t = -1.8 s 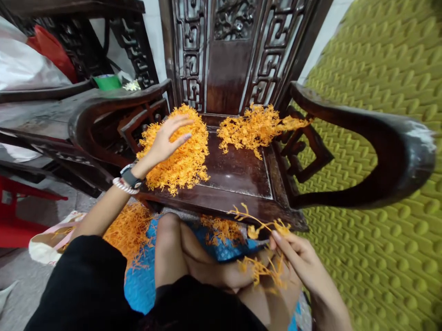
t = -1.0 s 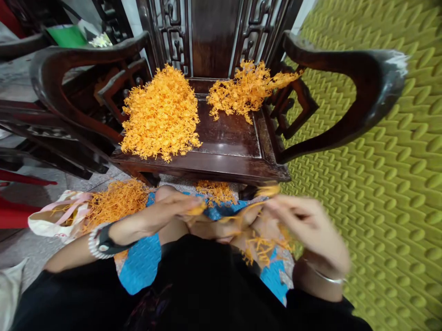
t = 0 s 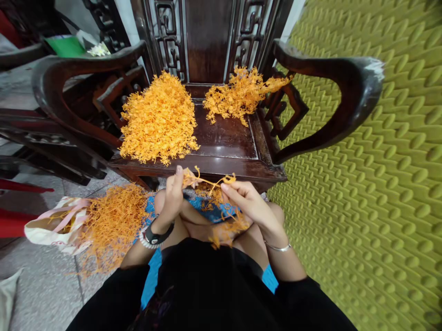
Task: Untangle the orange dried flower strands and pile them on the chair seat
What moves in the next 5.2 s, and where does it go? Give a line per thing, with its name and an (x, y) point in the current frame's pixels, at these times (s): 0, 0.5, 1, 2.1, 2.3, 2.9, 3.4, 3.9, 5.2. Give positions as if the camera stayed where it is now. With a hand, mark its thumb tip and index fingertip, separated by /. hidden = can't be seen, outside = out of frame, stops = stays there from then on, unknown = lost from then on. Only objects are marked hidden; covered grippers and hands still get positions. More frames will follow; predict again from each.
branching orange flower stem: (221, 200) (231, 236) (255, 216) (228, 199) (215, 208) (200, 238) (208, 246) (197, 265) (226, 164)
left hand: (178, 167)/(192, 182) (217, 200)/(206, 193) unknown
right hand: (220, 184)/(228, 202) (209, 210)/(230, 218) (254, 189)/(258, 204) (219, 195)/(236, 196) (225, 194)/(234, 177) (205, 236)/(206, 236) (198, 233)/(208, 240) (207, 272)/(237, 263) (223, 171)/(226, 184)

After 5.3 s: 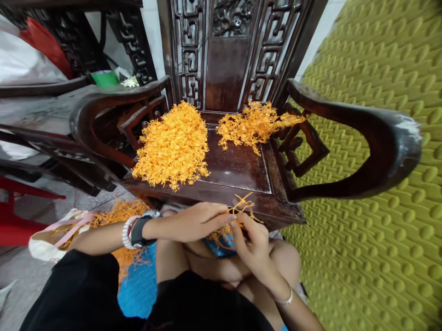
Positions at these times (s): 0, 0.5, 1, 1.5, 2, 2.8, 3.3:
branching orange flower stem: (240, 210) (303, 244) (264, 265) (204, 259) (105, 229) hidden hidden
small tangle of orange flower strands: (220, 235) (220, 235) (220, 235) (220, 235) (220, 235) (213, 225) (224, 238)
left hand: (234, 216)/(231, 221) (186, 199)/(182, 202) (209, 153)/(208, 146) (199, 249)/(203, 249) (117, 229)/(112, 226) (176, 237)/(174, 228) (215, 242)/(213, 238)
right hand: (230, 220)/(231, 233) (312, 243)/(308, 257) (290, 248)/(281, 267) (234, 241)/(226, 246) (220, 246)/(221, 243) (217, 230)/(219, 229) (245, 237)/(248, 256)

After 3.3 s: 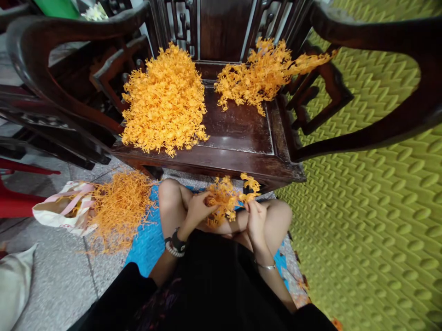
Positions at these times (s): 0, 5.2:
small tangle of orange flower strands: (229, 197) (222, 185)
right hand: (248, 197)/(250, 212) (172, 104)/(184, 109)

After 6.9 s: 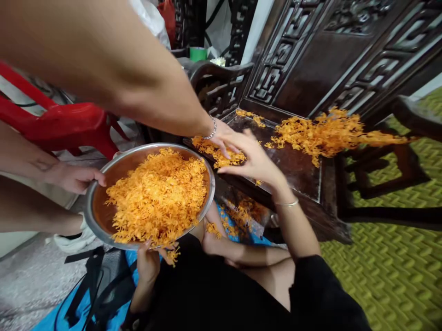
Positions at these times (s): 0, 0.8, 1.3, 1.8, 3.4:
heap of orange flower heads: (159, 196) (150, 194) (125, 191) hidden hidden
small tangle of orange flower strands: (245, 214) (245, 214) (249, 211) (259, 228) (275, 204)
round metal basin: (151, 196) (140, 194) (123, 191) hidden hidden
left hand: (168, 246)/(175, 234) (153, 237)/(167, 221) unknown
right hand: (221, 177)/(220, 140) (187, 201)/(182, 195) (237, 207)/(239, 204) (256, 216)/(259, 214) (240, 190)/(235, 194)

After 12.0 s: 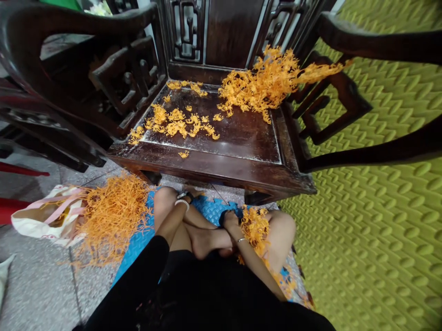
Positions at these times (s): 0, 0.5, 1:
right hand: (221, 217)/(225, 214) (213, 209)/(214, 208) (243, 182)/(237, 178)

